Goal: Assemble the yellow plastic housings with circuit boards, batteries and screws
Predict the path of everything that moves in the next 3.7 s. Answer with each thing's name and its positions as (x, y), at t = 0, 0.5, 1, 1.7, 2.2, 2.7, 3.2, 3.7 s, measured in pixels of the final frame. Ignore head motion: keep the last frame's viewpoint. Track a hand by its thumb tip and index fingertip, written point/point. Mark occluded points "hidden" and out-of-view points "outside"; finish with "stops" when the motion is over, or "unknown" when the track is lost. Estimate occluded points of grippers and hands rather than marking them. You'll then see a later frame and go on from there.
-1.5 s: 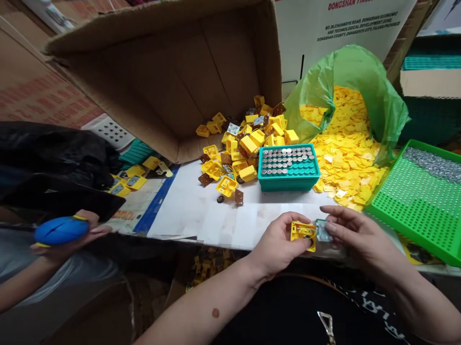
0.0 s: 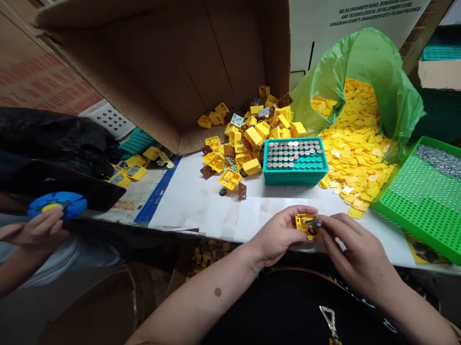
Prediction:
yellow plastic housing: (305, 226) (304, 226) (304, 224) (302, 226) (305, 224) (388, 245) (390, 236) (390, 235)
small grey-green circuit board: (314, 224) (311, 227) (310, 226) (303, 227) (305, 224) (389, 245) (391, 236) (391, 236)
left hand: (316, 242)/(316, 213) (316, 239)/(317, 213) (313, 243)/(315, 213) (308, 220)/(315, 212) (303, 218)/(311, 210) (389, 237)/(403, 235) (390, 228)/(402, 228) (389, 227)/(401, 228)
right hand: (323, 234)/(312, 221) (321, 235)/(309, 219) (326, 242)/(304, 223) (318, 230)/(312, 217) (372, 233)/(373, 209) outside outside outside

